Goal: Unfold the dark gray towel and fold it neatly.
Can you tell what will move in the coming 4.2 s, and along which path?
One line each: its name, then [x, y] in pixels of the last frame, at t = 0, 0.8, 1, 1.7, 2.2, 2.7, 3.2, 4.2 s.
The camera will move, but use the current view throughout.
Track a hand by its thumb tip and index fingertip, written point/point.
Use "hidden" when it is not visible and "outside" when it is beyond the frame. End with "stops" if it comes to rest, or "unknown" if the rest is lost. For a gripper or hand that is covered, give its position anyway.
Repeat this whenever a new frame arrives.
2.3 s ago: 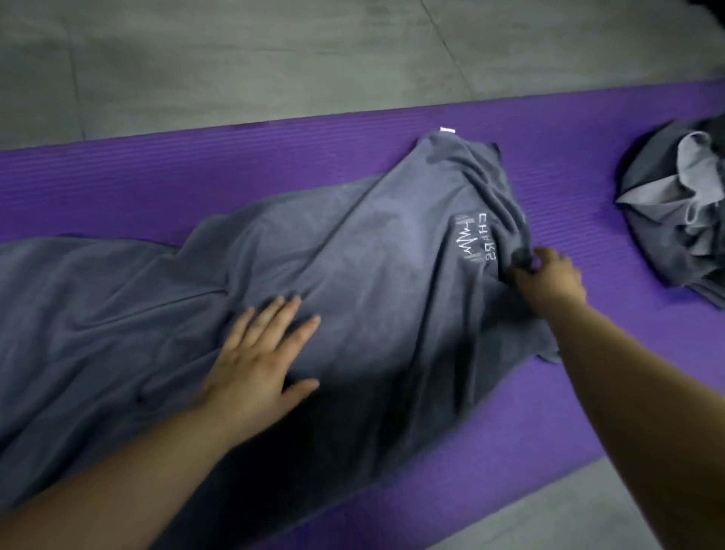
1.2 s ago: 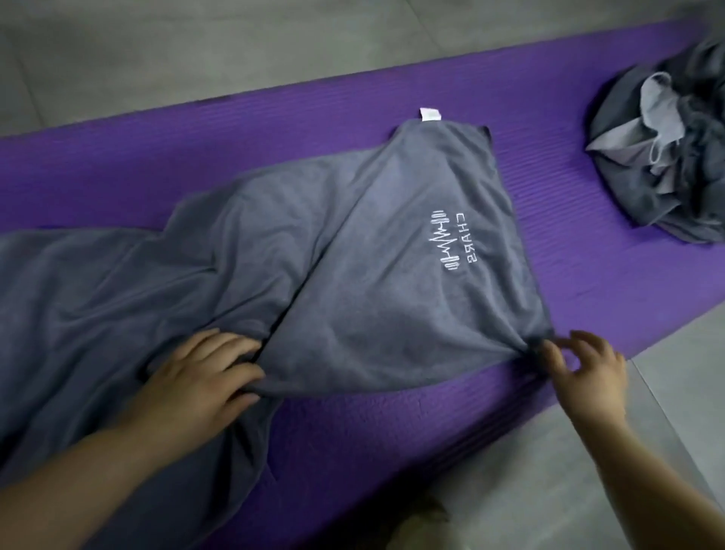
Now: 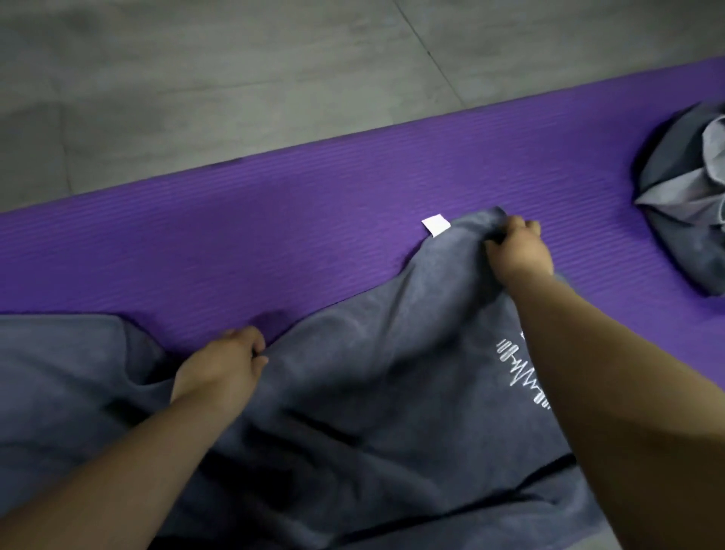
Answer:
dark gray towel with white logo: [306, 425] [322, 358] [270, 388] outside outside outside outside [149, 427]
left hand: [264, 343]/[260, 342] [309, 396]/[300, 325] [208, 413]/[217, 289] outside outside outside outside outside
right hand: [491, 239]/[503, 228] [590, 305]/[609, 293] [522, 267]/[545, 240] outside outside outside outside outside

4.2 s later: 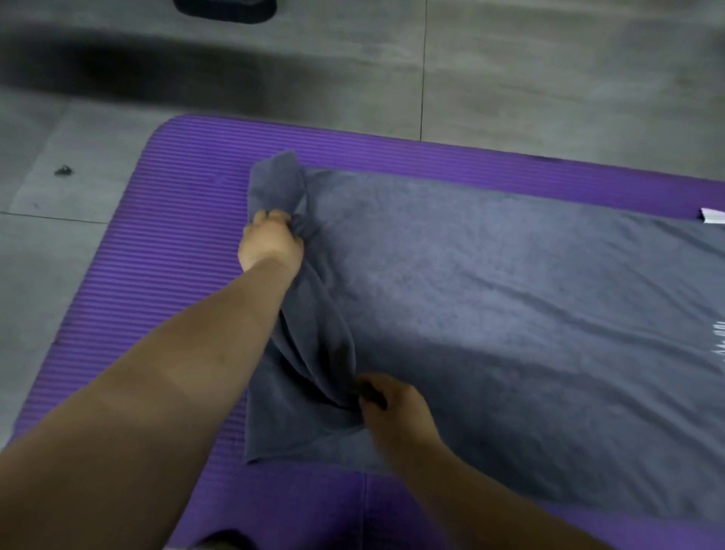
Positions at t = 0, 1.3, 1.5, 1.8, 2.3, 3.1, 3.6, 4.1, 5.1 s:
dark gray towel with white logo: [498, 335] [629, 344] [631, 340] [640, 348] [691, 330] outside outside outside [646, 324]
left hand: [294, 230]/[281, 212] outside/[610, 490] [545, 544]/[595, 508] [567, 506]/[582, 495] [569, 327]/[562, 318] [565, 27]/[608, 20] outside outside [470, 390]/[458, 401]
right hand: [365, 387]/[345, 392] outside outside outside outside outside unknown

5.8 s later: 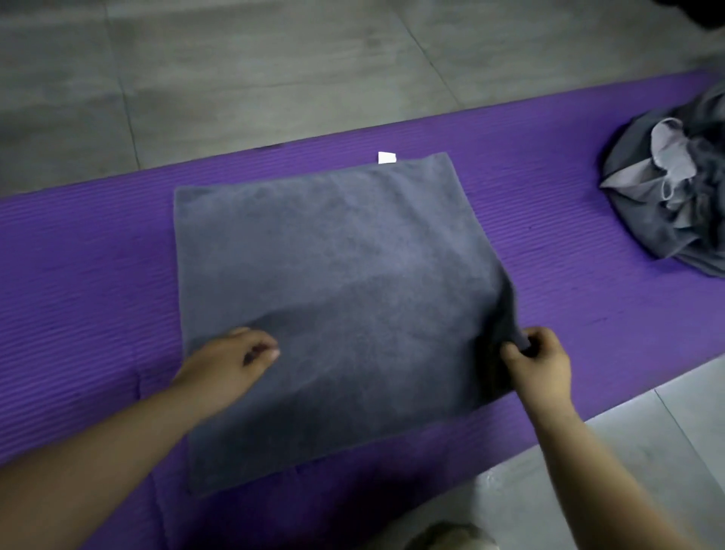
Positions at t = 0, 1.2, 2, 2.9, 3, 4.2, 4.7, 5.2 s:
dark gray towel with white logo: [340, 312] [287, 317] [278, 312] [262, 316] [263, 317] [263, 318] [264, 354] [274, 357]
left hand: [282, 337]/[277, 337] [231, 287]/[221, 264] [221, 196]/[220, 190] [194, 341]/[190, 311] [195, 342]/[192, 325] [211, 430]/[183, 443] [205, 504]/[156, 523] [205, 239]/[203, 247]
right hand: [502, 340]/[504, 333] [259, 421]/[231, 404] [300, 405]/[303, 379] [221, 447]/[226, 450] [205, 461]/[218, 459] [319, 464]/[314, 421] [265, 475]/[299, 455] [307, 337]/[323, 311]

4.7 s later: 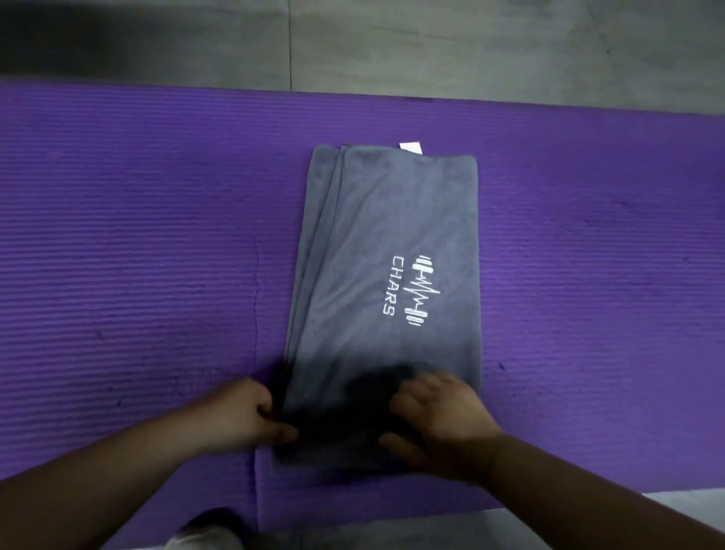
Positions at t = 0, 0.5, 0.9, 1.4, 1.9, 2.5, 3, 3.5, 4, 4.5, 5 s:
dark gray towel with white logo: [385, 304] [386, 311] [386, 307] [386, 305] [385, 303] [385, 309] [388, 312] [425, 311] [438, 319] [440, 314] [437, 309]
left hand: [295, 428]/[257, 429] [350, 175]/[343, 183] [335, 156]/[323, 150] [370, 272]/[371, 233] [300, 478]/[336, 422] [318, 396]/[317, 361] [325, 233]/[300, 215] [417, 207]/[406, 171] [486, 237]/[477, 209] [477, 269]/[485, 222] [476, 254]/[480, 200]
right hand: [373, 421]/[398, 414] [432, 300]/[443, 281] [432, 317]/[446, 281] [442, 336]/[435, 305] [491, 495]/[440, 410] [426, 506]/[397, 441] [272, 450]/[283, 435] [429, 430]/[447, 418] [480, 458]/[489, 444] [507, 474]/[512, 458] [458, 487]/[441, 410]

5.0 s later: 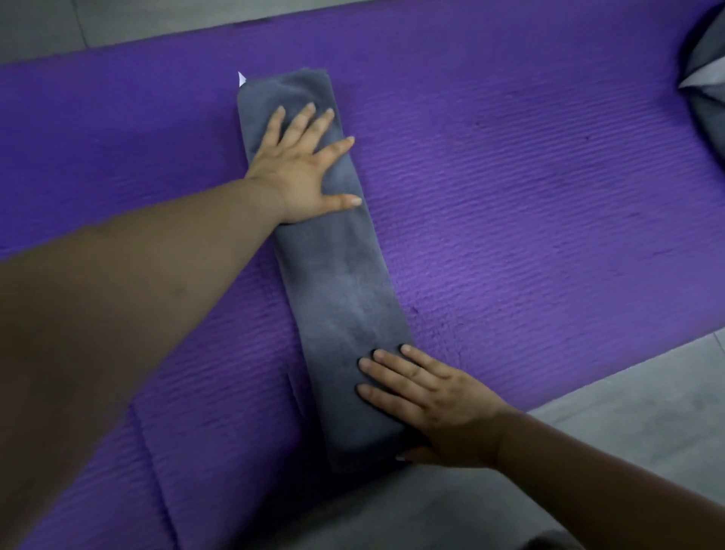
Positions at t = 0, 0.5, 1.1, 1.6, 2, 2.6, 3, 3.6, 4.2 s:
dark gray towel with white logo: [328, 270] [331, 268] [325, 242] [322, 215] [321, 212] [308, 232] [294, 282] [299, 239] [307, 275]
left hand: [360, 195]/[350, 130] [331, 202]/[344, 169] [343, 355]/[337, 306] [313, 256]/[259, 210] [298, 348]/[316, 239] [291, 325]/[297, 247] [244, 304]/[251, 275] [294, 222]/[243, 205] [277, 271]/[289, 264]
right hand: [389, 450]/[360, 376] [401, 408]/[360, 381] [385, 327]/[390, 290] [350, 209]/[358, 197] [356, 199]/[381, 163] [365, 307]/[351, 245] [320, 374]/[330, 276] [306, 233]/[338, 230] [334, 265]/[332, 260]

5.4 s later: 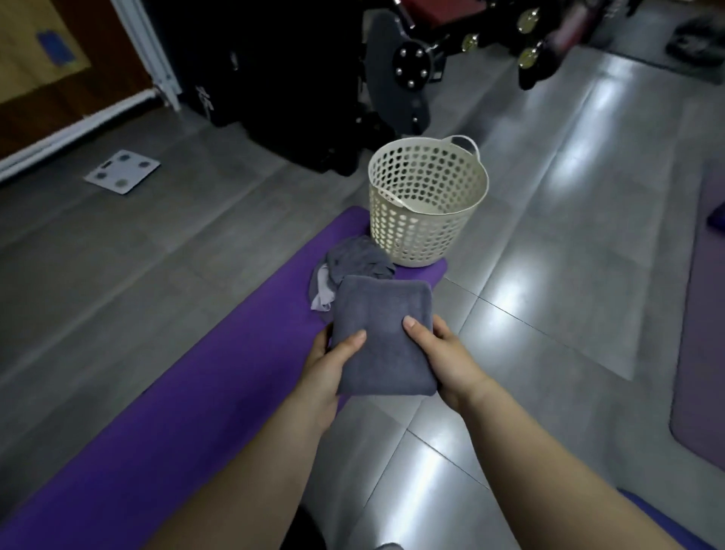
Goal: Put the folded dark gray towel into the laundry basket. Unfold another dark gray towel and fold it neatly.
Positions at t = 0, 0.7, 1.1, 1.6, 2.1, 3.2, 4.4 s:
dark gray towel with white logo: [384, 336] [480, 144] [456, 135] [405, 199] [398, 219] [422, 197] hidden
crumpled dark gray towel: [357, 261] [357, 261] [357, 261] [357, 261] [357, 261] [357, 261] [363, 274]
left hand: [365, 332]/[357, 314] [476, 139]/[461, 155] [425, 168]/[417, 179] [408, 199]/[392, 200] [401, 214]/[390, 205] [405, 207]/[404, 209] [376, 285]/[372, 291]
right hand: [401, 317]/[400, 311] [483, 150]/[482, 153] [457, 135]/[456, 141] [407, 198]/[404, 198] [394, 222]/[393, 217] [392, 197]/[385, 197] [361, 269]/[350, 273]

